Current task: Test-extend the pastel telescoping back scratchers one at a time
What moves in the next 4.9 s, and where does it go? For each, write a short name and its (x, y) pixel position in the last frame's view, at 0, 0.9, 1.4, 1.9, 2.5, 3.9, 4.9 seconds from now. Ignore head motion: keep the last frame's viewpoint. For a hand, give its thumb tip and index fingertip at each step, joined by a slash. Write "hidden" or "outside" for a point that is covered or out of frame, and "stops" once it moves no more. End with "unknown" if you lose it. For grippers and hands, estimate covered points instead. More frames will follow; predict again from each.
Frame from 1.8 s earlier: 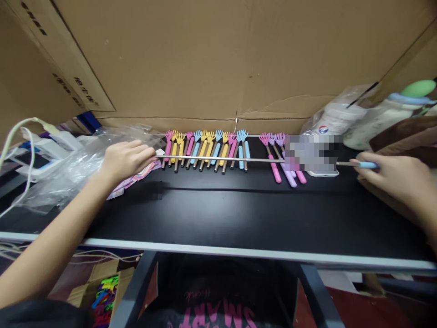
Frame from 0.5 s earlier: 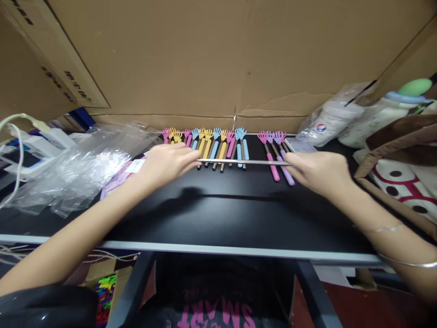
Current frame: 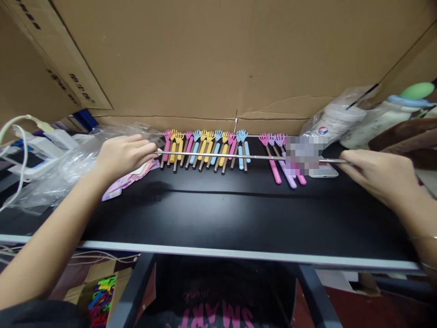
light blue telescoping back scratcher: (251, 157) (251, 154) (252, 156) (248, 166) (245, 181) (247, 147) (251, 156)
left hand: (158, 153)/(144, 156) (142, 149)/(131, 152) (143, 150)/(133, 156) (185, 163)/(175, 166) (224, 179)/(214, 179) (145, 141)/(134, 149) (153, 149)/(146, 156)
right hand: (339, 165)/(347, 169) (357, 165)/(363, 167) (355, 166)/(362, 163) (305, 171)/(307, 171) (263, 178)/(265, 178) (342, 163)/(351, 164) (339, 165)/(348, 162)

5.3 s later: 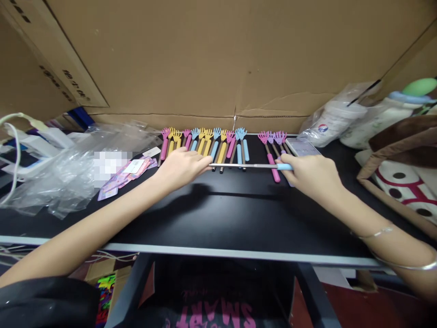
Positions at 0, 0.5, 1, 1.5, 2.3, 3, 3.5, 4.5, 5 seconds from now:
light blue telescoping back scratcher: (247, 166) (246, 169) (243, 152) (251, 155) (250, 157) (240, 168) (244, 165) (245, 166) (246, 148)
left hand: (208, 165)/(198, 166) (232, 170)/(222, 170) (175, 150)/(163, 154) (149, 149)/(139, 152) (141, 147)/(137, 147) (205, 159)/(195, 163) (204, 166)/(200, 164) (207, 161)/(201, 166) (130, 138)/(125, 145)
right hand: (283, 163)/(288, 167) (252, 169)/(257, 172) (306, 156)/(317, 160) (345, 166)/(355, 163) (344, 157)/(355, 162) (271, 170)/(272, 167) (277, 169)/(284, 174) (269, 168)/(282, 171) (360, 155)/(370, 160)

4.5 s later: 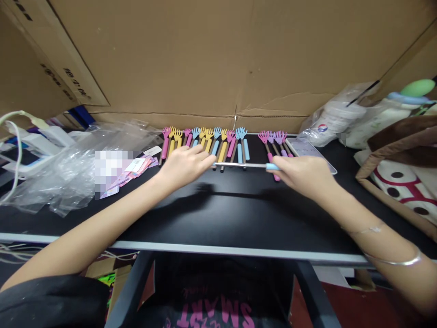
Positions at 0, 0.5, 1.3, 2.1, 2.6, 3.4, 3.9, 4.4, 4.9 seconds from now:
light blue telescoping back scratcher: (246, 165) (247, 147) (245, 159) (246, 158) (248, 149) (246, 143) (245, 149) (245, 157) (242, 175)
left hand: (209, 160)/(203, 165) (132, 136)/(126, 143) (187, 154)/(180, 158) (194, 151)/(189, 160) (151, 140)/(143, 149) (128, 135)/(123, 141) (139, 143)/(139, 143) (157, 153)/(154, 154) (212, 168)/(209, 172)
right hand: (270, 167)/(282, 170) (359, 154)/(369, 160) (297, 164)/(304, 168) (292, 161)/(301, 167) (336, 155)/(345, 160) (360, 150)/(364, 151) (352, 159)/(351, 159) (327, 163)/(330, 165) (260, 177)/(264, 178)

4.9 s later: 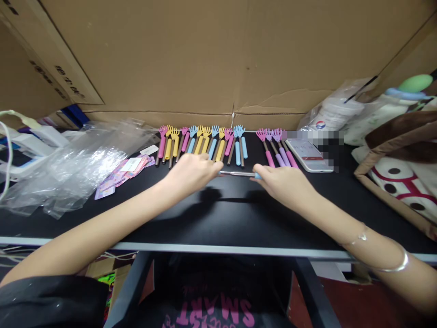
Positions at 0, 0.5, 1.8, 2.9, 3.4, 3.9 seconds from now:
light blue telescoping back scratcher: (240, 173) (245, 170) (246, 153) (234, 145) (233, 148) (228, 148)
left hand: (209, 166)/(206, 171) (226, 173)/(215, 172) (132, 148)/(128, 142) (101, 131)/(97, 130) (109, 136)/(112, 135) (136, 144)/(126, 134)
right hand: (257, 175)/(262, 176) (256, 172)/(264, 172) (350, 164)/(361, 159) (384, 137)/(376, 143) (369, 145)/(354, 144) (338, 147)/(332, 143)

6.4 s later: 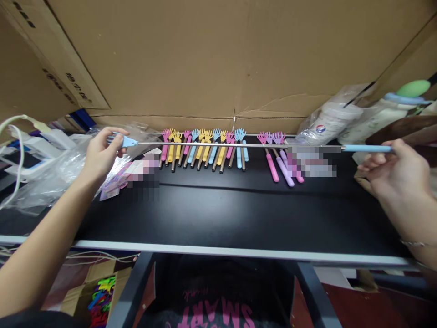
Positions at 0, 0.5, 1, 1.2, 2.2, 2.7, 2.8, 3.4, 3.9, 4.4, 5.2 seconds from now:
light blue telescoping back scratcher: (246, 146) (246, 146) (237, 150) (239, 151) (248, 170) (243, 159) (243, 158) (238, 157) (241, 157) (243, 167) (239, 158)
left hand: (129, 135)/(127, 136) (129, 136)/(129, 137) (134, 137)/(132, 138) (153, 142)/(151, 142) (215, 172)/(215, 167) (175, 157)/(173, 155) (167, 153)/(166, 151) (146, 156)/(145, 153) (171, 153)/(169, 152) (211, 165)/(210, 162) (170, 155)/(169, 155)

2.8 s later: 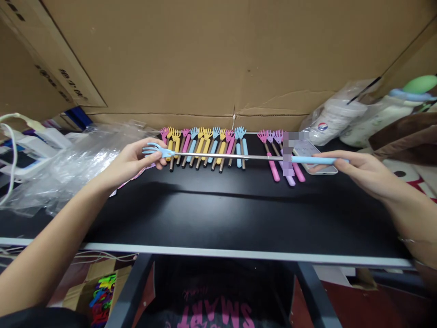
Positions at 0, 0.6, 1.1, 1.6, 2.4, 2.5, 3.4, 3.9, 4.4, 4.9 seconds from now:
light blue telescoping back scratcher: (243, 157) (238, 156) (241, 156) (243, 166) (239, 157) (239, 155) (245, 158) (240, 162) (242, 154) (242, 152)
left hand: (164, 152)/(163, 149) (143, 154)/(142, 152) (168, 152)/(166, 151) (210, 164)/(209, 161) (167, 154)/(167, 153) (163, 152)/(164, 151) (202, 154)/(203, 154) (206, 158)/(208, 158) (165, 149)/(166, 152) (168, 146)/(165, 147)
right hand: (332, 161)/(312, 158) (354, 158)/(338, 160) (324, 161)/(312, 162) (280, 169)/(268, 170) (328, 163)/(310, 163) (330, 162)/(314, 162) (293, 159)/(276, 161) (283, 164)/(267, 165) (332, 159)/(319, 163) (325, 154)/(316, 156)

